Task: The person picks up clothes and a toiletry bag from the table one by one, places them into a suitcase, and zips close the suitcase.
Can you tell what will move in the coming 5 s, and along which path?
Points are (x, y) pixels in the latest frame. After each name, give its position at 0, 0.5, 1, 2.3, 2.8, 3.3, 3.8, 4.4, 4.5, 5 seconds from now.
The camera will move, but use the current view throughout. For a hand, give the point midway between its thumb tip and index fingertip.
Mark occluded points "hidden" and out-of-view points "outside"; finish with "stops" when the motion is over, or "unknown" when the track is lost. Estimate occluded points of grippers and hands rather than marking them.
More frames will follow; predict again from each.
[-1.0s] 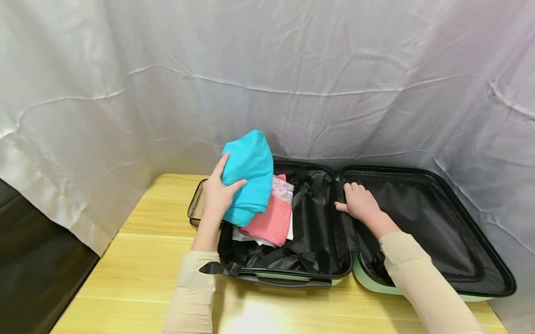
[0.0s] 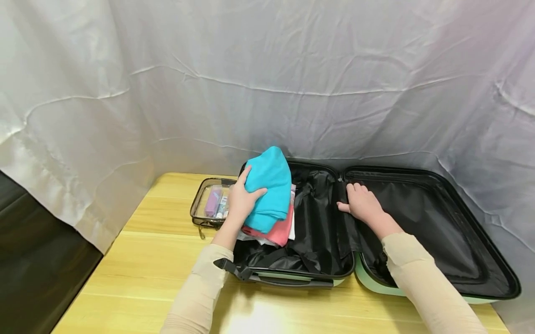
folded turquoise garment: (268, 188) (270, 197) (269, 200) (266, 201) stops
left hand: (260, 176) (262, 183) (262, 187) (274, 199) (274, 193) (258, 186) (234, 182) (207, 173) (205, 173) (203, 180)

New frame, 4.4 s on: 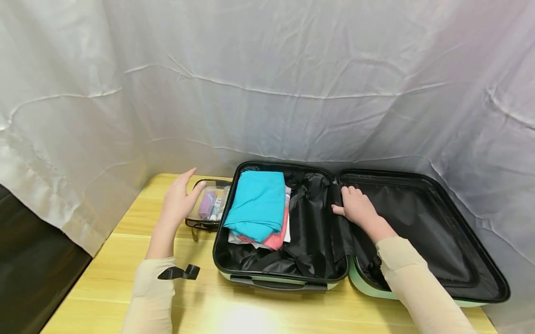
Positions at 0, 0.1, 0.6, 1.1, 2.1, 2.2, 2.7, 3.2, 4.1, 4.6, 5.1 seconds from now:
clear toiletry bag: (209, 202) (209, 202) (209, 202) (209, 202) (208, 203) (208, 203) (208, 201) (206, 202) (205, 200) (197, 193) (192, 183)
left hand: (201, 175) (199, 174) (197, 181) (195, 188) (196, 195) (196, 194) (196, 189) (199, 190) (195, 194) (184, 187) (177, 178)

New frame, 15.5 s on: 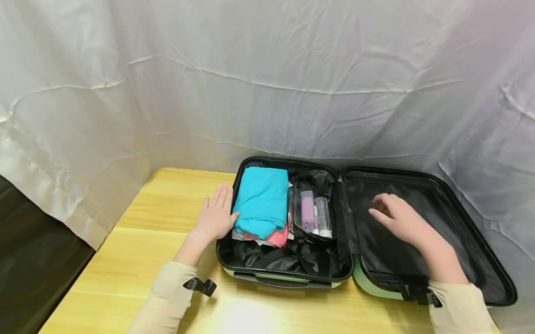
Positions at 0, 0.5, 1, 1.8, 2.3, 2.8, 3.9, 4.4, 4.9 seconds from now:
mint green suitcase lid: (423, 234) (423, 234) (423, 234) (423, 234) (422, 234) (423, 234) (435, 210) (434, 193) (425, 183)
right hand: (373, 207) (430, 232) (473, 262) (484, 292) (466, 292) (463, 293) (497, 259) (480, 244) (439, 232)

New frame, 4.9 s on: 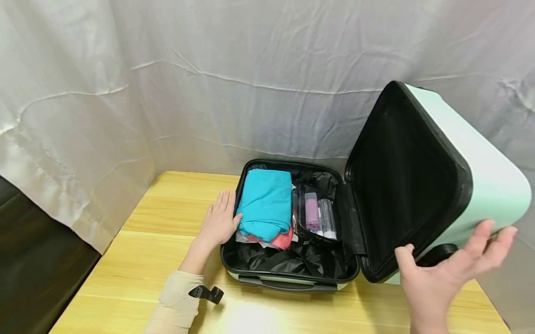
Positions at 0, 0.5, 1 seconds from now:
mint green suitcase lid: (431, 181) (416, 174) hidden
right hand: (446, 230) (417, 226) unknown

